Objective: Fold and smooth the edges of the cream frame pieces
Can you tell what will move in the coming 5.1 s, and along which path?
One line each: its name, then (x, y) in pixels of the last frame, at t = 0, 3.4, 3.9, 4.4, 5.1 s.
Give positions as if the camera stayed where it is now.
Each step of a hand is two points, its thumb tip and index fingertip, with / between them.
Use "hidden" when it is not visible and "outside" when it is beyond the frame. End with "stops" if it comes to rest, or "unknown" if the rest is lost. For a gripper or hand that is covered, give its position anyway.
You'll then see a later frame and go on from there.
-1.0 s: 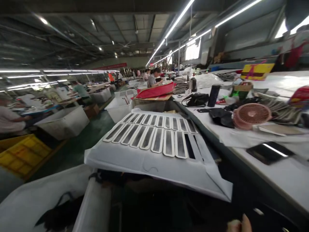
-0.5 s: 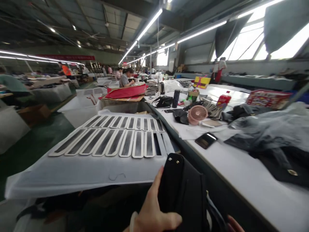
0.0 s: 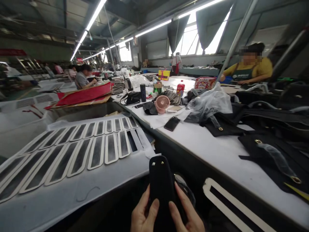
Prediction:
black bag with studded base: (163, 190) (189, 184) (193, 188) (198, 197) (195, 201)
right hand: (173, 201)/(174, 184) (202, 189)/(201, 185) (207, 190)/(205, 188) (220, 211)/(204, 213) (211, 190)/(209, 191)

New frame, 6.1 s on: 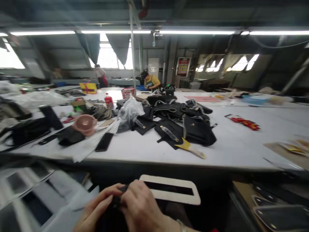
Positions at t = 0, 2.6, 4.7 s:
black bag with studded base: (116, 213) (111, 230) (120, 219)
left hand: (112, 195)/(116, 200) (117, 211)/(131, 187) (124, 209)/(136, 186)
right hand: (122, 204)/(121, 206) (132, 202)/(126, 207) (133, 205)/(130, 219)

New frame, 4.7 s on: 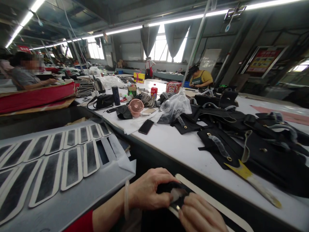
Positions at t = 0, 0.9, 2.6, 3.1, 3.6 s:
black bag with studded base: (167, 208) (169, 203) (166, 185) (160, 181) (162, 185)
left hand: (168, 200)/(182, 186) (170, 189)/(174, 183) (165, 182)/(163, 178) unknown
right hand: (185, 206)/(178, 216) (182, 190)/(187, 207) (173, 180)/(170, 176) (172, 187)/(174, 187) (178, 188)/(177, 188)

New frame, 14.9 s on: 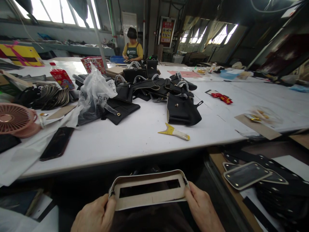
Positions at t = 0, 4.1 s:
black bag with cream lining: (151, 208) (129, 175)

